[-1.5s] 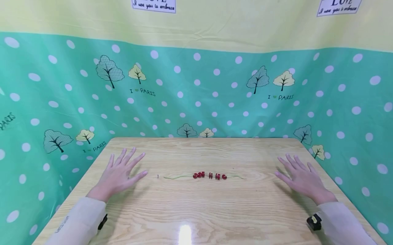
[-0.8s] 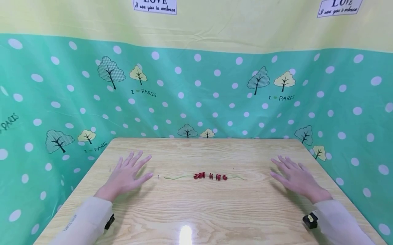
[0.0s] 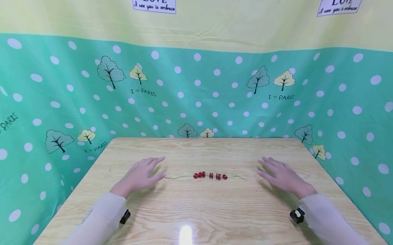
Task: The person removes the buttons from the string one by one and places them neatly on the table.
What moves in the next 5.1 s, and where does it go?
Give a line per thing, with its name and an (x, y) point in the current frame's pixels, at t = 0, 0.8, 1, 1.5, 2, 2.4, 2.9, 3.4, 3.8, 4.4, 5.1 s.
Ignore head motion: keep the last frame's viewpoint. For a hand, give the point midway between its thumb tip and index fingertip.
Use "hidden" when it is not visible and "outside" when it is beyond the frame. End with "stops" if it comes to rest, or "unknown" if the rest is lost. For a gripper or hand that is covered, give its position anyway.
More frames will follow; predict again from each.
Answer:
red button: (195, 176) (195, 176) (195, 176) (195, 176) (195, 176) (197, 174) (197, 172) (196, 170) (195, 169) (193, 167) (189, 164)
left hand: (161, 167) (179, 173) (184, 175) (193, 176) (195, 177) (196, 178) (196, 175) (196, 173) (195, 172) (193, 169) (188, 166)
right hand: (258, 167) (235, 169) (228, 170) (210, 172) (201, 174) (197, 177) (196, 176) (196, 177) (196, 174) (199, 173) (200, 171)

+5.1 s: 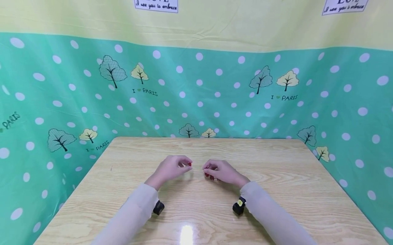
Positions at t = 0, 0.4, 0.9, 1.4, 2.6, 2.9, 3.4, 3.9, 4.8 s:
red button: (190, 164) (185, 163) (179, 161) (173, 161) (169, 172) (173, 177) (175, 178) (175, 179) hidden
left hand: (189, 166) (185, 165) (180, 164) (172, 163) (168, 175) (172, 181) (173, 182) (174, 182) (198, 173)

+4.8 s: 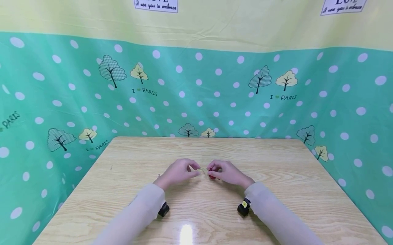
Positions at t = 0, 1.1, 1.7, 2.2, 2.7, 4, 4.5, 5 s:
red button: hidden (207, 168) (207, 168) (205, 167) (202, 166) (196, 166) (191, 165) (182, 163)
left hand: (198, 172) (208, 171) (207, 171) (205, 171) (202, 169) (195, 168) (189, 167) (180, 165)

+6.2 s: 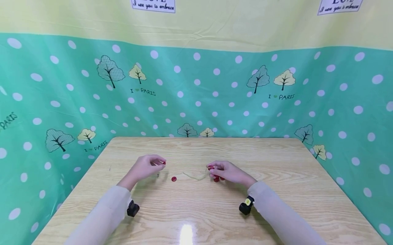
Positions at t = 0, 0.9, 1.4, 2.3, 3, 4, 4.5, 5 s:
red button: (164, 163) (168, 178) (169, 178) hidden hidden hidden hidden hidden
red button: (210, 167) (210, 168) (209, 168) (208, 169) (207, 170) (206, 170) (201, 168) (197, 168)
left hand: (162, 165) (166, 181) (167, 180) (189, 172) (205, 172) (205, 173) (201, 171) (196, 170)

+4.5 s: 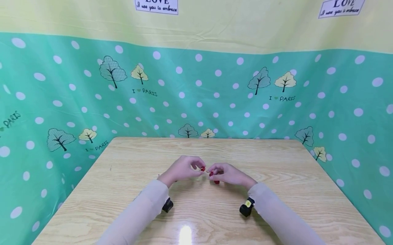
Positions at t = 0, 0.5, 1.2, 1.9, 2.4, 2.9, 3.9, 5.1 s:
red button: (203, 168) (198, 168) (190, 167) (181, 166) (174, 165) (168, 164) (162, 164) (165, 179)
left hand: (202, 172) (197, 170) (189, 169) (179, 169) (173, 168) (167, 168) (160, 168) (163, 183)

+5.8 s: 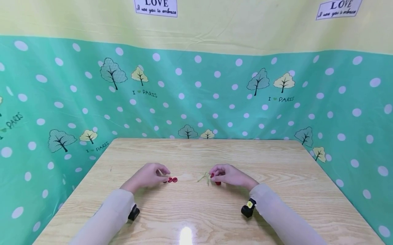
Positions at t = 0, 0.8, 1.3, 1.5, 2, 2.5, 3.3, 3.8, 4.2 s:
thin green string with red buttons: (209, 176) (208, 176) (213, 179) (213, 179) (214, 175) (215, 175) (216, 175) (215, 173) (216, 171)
red button: (212, 175) (211, 175) (211, 173) (211, 173) (208, 170) (204, 165) (195, 156) (190, 155) (186, 157)
left hand: (166, 179) (199, 177) (211, 174) (211, 175) (208, 174) (203, 168) (194, 158) (189, 157) (185, 158)

